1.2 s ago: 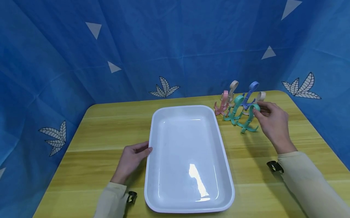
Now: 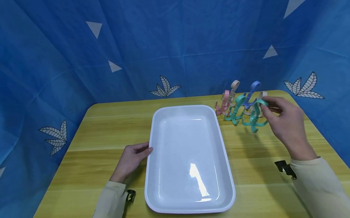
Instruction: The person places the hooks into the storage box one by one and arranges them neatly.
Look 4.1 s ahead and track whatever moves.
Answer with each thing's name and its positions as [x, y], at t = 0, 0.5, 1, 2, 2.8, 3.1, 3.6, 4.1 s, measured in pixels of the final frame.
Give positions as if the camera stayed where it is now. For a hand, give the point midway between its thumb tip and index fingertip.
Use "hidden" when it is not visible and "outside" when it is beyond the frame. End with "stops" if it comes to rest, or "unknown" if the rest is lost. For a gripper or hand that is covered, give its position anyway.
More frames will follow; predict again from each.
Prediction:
green plastic four-prong hook: [255, 116] [245, 114] [228, 113] [197, 116] [179, 117] [176, 118] stops
right hand: [261, 101] [252, 100] [232, 100] [196, 105] [177, 106] [174, 107] [176, 106] [187, 102]

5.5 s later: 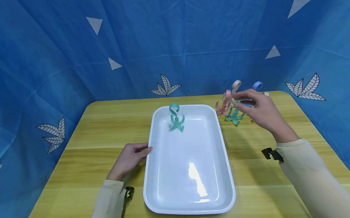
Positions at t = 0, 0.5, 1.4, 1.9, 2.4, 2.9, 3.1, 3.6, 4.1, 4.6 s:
green plastic four-prong hook: [236, 113] [236, 113] [236, 113] [236, 111] [238, 109] [240, 109] [241, 109] [238, 106] [229, 106] [211, 108]
right hand: [233, 100] [243, 96] [242, 95] [240, 97] [241, 96] [242, 97] [242, 97] [241, 93] [230, 93] [211, 96]

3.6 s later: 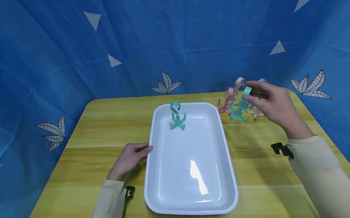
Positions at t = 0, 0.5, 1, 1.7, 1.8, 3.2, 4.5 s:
green plastic four-prong hook: [242, 105] [232, 105] [213, 107] [201, 112] [201, 112] [200, 117] [200, 117]
right hand: [244, 91] [234, 92] [213, 94] [201, 101] [200, 102] [211, 99] [259, 89]

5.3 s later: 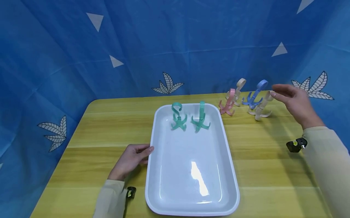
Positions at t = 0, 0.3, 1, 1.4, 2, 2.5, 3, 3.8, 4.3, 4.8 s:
beige plastic four-prong hook: [263, 105] [264, 105] [265, 106] [269, 108] [263, 108] [256, 112] [231, 122] [196, 132] [186, 135] [180, 140]
right hand: [272, 88] [271, 91] [271, 95] [274, 97] [271, 97] [263, 100] [237, 111] [200, 123] [186, 126] [180, 131]

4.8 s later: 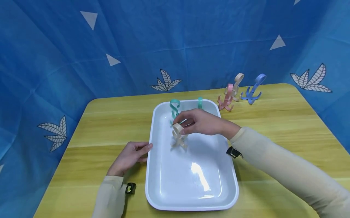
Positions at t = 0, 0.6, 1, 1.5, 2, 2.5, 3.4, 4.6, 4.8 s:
pink plastic four-prong hook: [227, 98] [227, 98] [227, 98] [227, 98] [227, 98] [227, 98] [228, 99] [237, 105] [235, 107]
right hand: [178, 129] [186, 122] [196, 118] [214, 99] [232, 84] [232, 85] [230, 88] [241, 95] [237, 97]

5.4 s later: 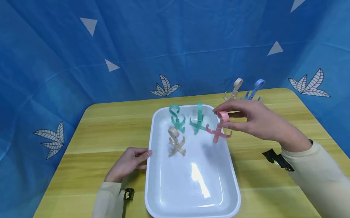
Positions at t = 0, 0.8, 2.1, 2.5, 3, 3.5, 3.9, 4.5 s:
pink plastic four-prong hook: [220, 127] [203, 143] stops
right hand: [219, 120] [203, 136] [215, 119] [229, 104] [246, 88] [246, 79] [240, 77] [237, 81]

